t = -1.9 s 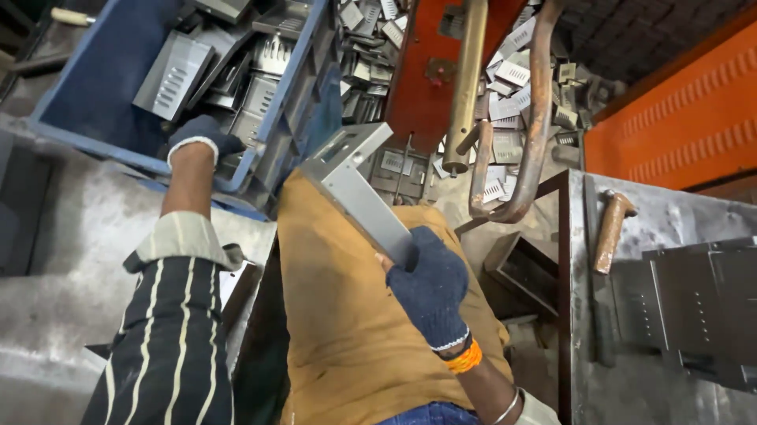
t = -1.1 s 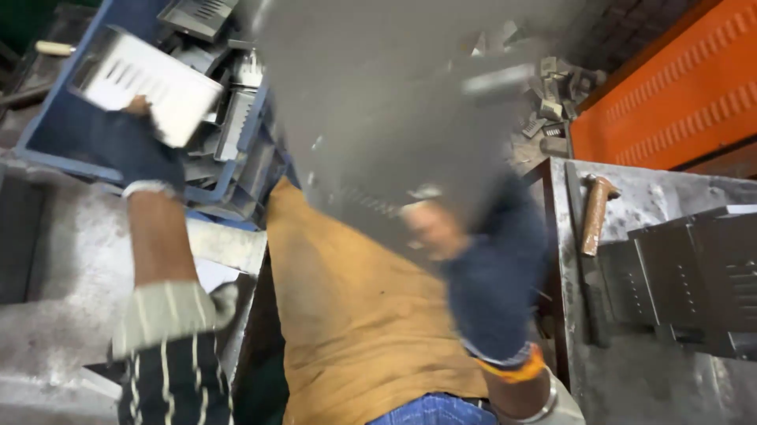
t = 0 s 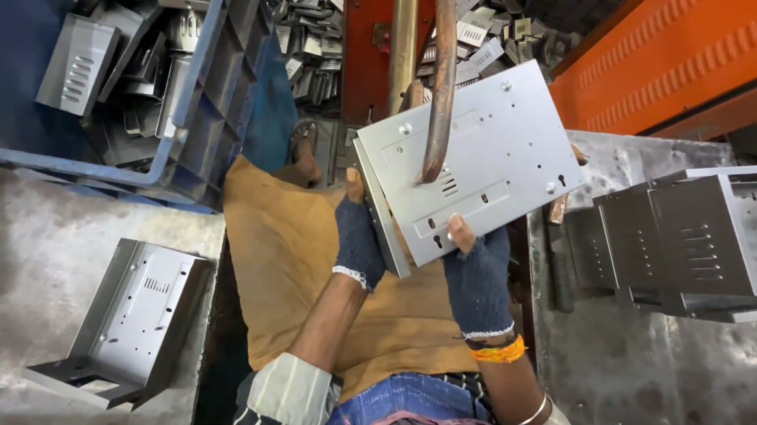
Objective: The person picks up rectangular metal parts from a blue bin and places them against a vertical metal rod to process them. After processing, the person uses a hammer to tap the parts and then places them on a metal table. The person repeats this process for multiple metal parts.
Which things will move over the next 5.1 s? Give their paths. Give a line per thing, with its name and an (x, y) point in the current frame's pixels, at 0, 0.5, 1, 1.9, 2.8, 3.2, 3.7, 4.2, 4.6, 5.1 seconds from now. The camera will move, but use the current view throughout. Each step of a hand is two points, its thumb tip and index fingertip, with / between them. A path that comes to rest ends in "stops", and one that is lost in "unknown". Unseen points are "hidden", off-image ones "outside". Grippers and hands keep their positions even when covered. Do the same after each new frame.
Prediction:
large folded metal chassis: (471, 159) (466, 152) (483, 112) (466, 98) (478, 100) (466, 138) (493, 123) (493, 103) (488, 83) (468, 87)
small louvered metal plate: (381, 210) (377, 196) (387, 138) (376, 126) (376, 131) (416, 223) (455, 212) (455, 205) (469, 192) hidden
left hand: (349, 173)/(384, 172) (376, 187)/(360, 157) (415, 180)/(365, 107) (407, 169)/(358, 112) (389, 184)/(355, 116) (359, 177)/(371, 144) (398, 177)/(411, 138) (390, 179)/(403, 153) (404, 185)/(408, 152) (421, 199)/(404, 150)
right hand: (455, 223)/(473, 190) (460, 215)/(475, 180) (464, 168)/(487, 132) (446, 161)/(454, 139) (465, 150)/(489, 113) (505, 180)/(489, 145) (535, 146)/(527, 113) (526, 133)/(523, 103) (536, 110)/(522, 83) (520, 108)/(506, 86)

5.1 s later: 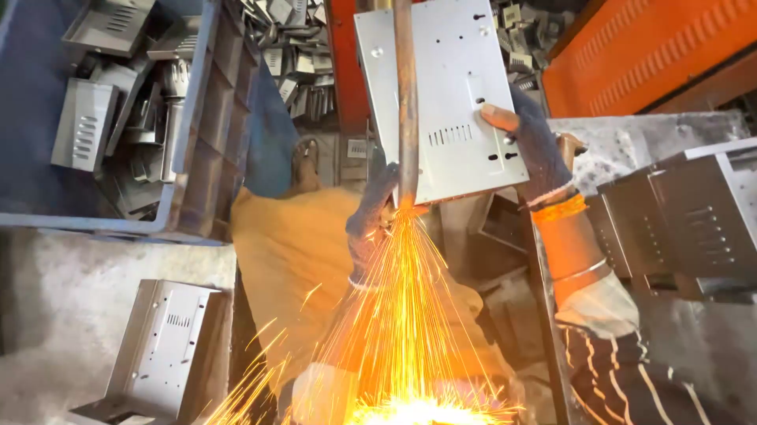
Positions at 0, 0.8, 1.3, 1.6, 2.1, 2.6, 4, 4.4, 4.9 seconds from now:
large folded metal chassis: (440, 100) (399, 110) (397, 95) (432, 188) (497, 153) (495, 152) (312, 158) (317, 161) (334, 144)
small louvered metal plate: hidden hidden hidden (413, 229) (396, 186) (397, 184) (438, 175) (444, 169) (452, 162)
left hand: (412, 212)/(388, 168) (341, 208)/(334, 179) (334, 200)/(323, 174) (379, 179)/(346, 160) (413, 218)/(381, 136) (411, 205)/(389, 146) (387, 166)/(363, 170) (386, 173)/(368, 175) (403, 159)/(381, 157)
right hand: (492, 113)/(479, 93) (449, 125)/(448, 98) (466, 134)/(457, 130) (475, 165)/(495, 135) (438, 159)/(464, 180) (442, 179)/(459, 182) (420, 214)/(438, 150) (424, 214)/(439, 151) (467, 160)/(455, 135)

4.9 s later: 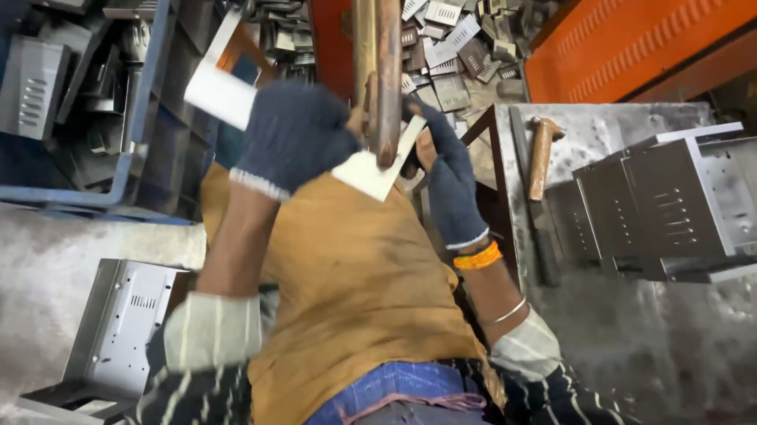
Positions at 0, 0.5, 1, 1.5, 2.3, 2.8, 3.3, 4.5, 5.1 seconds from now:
large folded metal chassis: (284, 118) (652, 209) hidden hidden hidden hidden hidden hidden hidden
large folded metal chassis: (121, 336) (121, 336) (121, 336) (113, 364) (132, 178) (131, 144) (352, 124) (388, 149) (382, 94)
small louvered metal plate: (31, 89) (31, 89) (31, 89) (31, 89) (26, 105) (40, 98) (278, 236) (337, 198) (333, 132)
left hand: (359, 136)/(336, 134) (631, 306)/(692, 279) (411, 249)/(439, 223) (160, 369)/(150, 372) (66, 138)/(40, 126) (29, 109)/(12, 118) (266, 222)/(295, 208) (317, 178)/(323, 163) (356, 166)/(311, 110)
right hand: (423, 137)/(412, 112) outside (746, 196)/(728, 208) (268, 332)/(273, 324) (276, 229)/(309, 216) (267, 220)/(299, 214) (503, 157)/(505, 127) (418, 209)/(427, 185) (414, 149)/(421, 123)

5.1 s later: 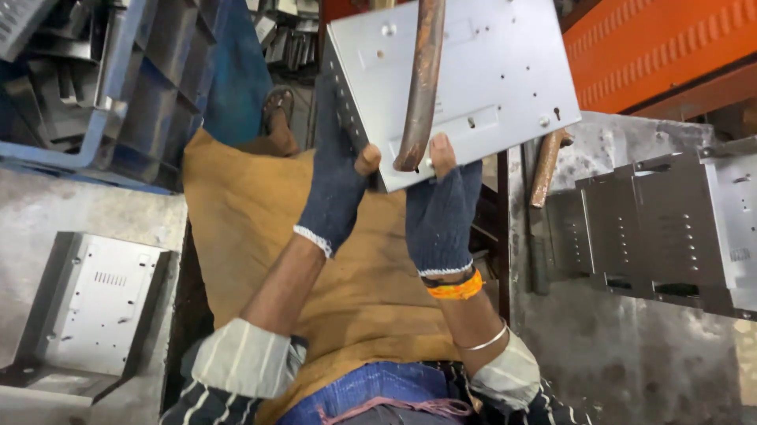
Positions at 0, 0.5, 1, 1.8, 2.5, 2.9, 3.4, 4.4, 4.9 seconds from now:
large folded metal chassis: (455, 85) (463, 70) (477, 71) (481, 139) (462, 110) (463, 97) (467, 84) (431, 60) (400, 54)
small louvered metal plate: (351, 112) (358, 94) (362, 110) (392, 227) (427, 205) (426, 195) (437, 199) hidden hidden
left hand: (377, 157)/(330, 84) (386, 135)/(340, 62) (345, 103)/(324, 63) (210, 150)/(266, 137) (360, 155)/(382, 118) (357, 164)/(380, 123) (367, 199)/(369, 137) (374, 178)/(337, 120) (317, 169)/(308, 128)
right hand: (444, 147)/(452, 118) (421, 148)/(441, 124) (458, 143)/(463, 112) (505, 191)/(496, 149) (516, 134)/(503, 115) (510, 115)/(501, 95) (514, 110)/(500, 87) (484, 84)/(474, 68) (451, 89)/(439, 57)

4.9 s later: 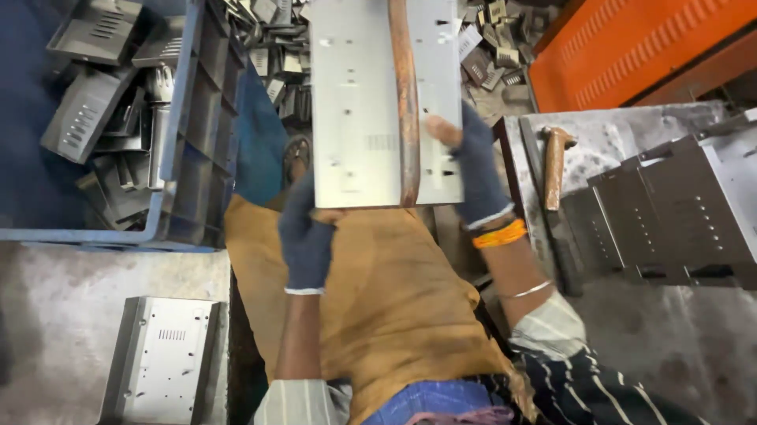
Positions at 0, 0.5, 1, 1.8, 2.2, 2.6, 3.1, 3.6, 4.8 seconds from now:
large folded metal chassis: (387, 100) (383, 104) (432, 96) (454, 181) (451, 201) (462, 201) (474, 208) (466, 202) (452, 240)
small louvered metal plate: hidden (384, 209) (409, 229) (451, 261) (450, 261) (460, 256) (472, 259) (465, 257) (387, 262)
copper-colored hammer: (554, 166) (554, 166) (554, 166) (554, 166) (570, 162) (593, 208) (682, 248) (612, 295) (557, 173)
left hand: (336, 209)/(322, 176) (330, 204)/(322, 184) (424, 224)/(376, 173) (453, 263)/(451, 247) (444, 233)/(444, 234) (456, 226)/(456, 234) (470, 233)/(471, 235) (463, 231)/(465, 230) (380, 249)/(369, 218)
right hand: (434, 120)/(421, 95) (443, 122)/(431, 106) (487, 103)/(469, 85) (477, 209)/(456, 206) (543, 172)/(565, 158) (534, 204)/(544, 191) (550, 241)/(564, 214) (561, 248)/(538, 232) (433, 222)/(465, 243)

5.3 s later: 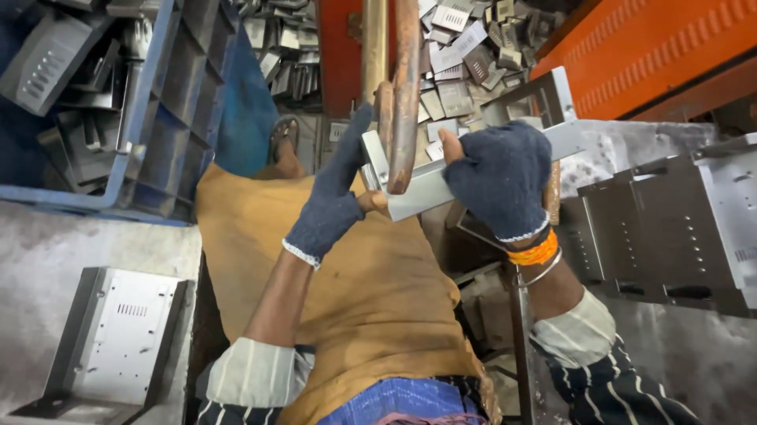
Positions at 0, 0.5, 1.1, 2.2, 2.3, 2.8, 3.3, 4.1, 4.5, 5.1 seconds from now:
large folded metal chassis: (479, 153) (479, 153) (409, 215) (284, 121) (291, 115) (275, 137) (751, 261) hidden hidden hidden
small louvered metal plate: (375, 165) (374, 163) (336, 223) (422, 148) (425, 147) (416, 152) hidden hidden hidden hidden
large folded metal chassis: (112, 342) (112, 342) (112, 342) (112, 342) (112, 342) (112, 342) (112, 342) (113, 299) (132, 404) (243, 182)
left hand: (390, 202)/(362, 110) (386, 191)/(366, 115) (249, 219)/(289, 188) (377, 138)/(342, 147) (381, 138)/(349, 141) (371, 147)/(346, 160) (699, 388)/(743, 349) (170, 306)/(159, 315) (144, 358)/(118, 363) (142, 130)/(127, 118)
right hand: (440, 134)/(469, 167) (442, 138)/(465, 167) (436, 179)/(446, 214) (397, 187)/(424, 121) (404, 187)/(429, 114) (442, 151)/(431, 125) outside (396, 237)/(378, 216) (165, 357)/(80, 346) (298, 244)/(336, 218)

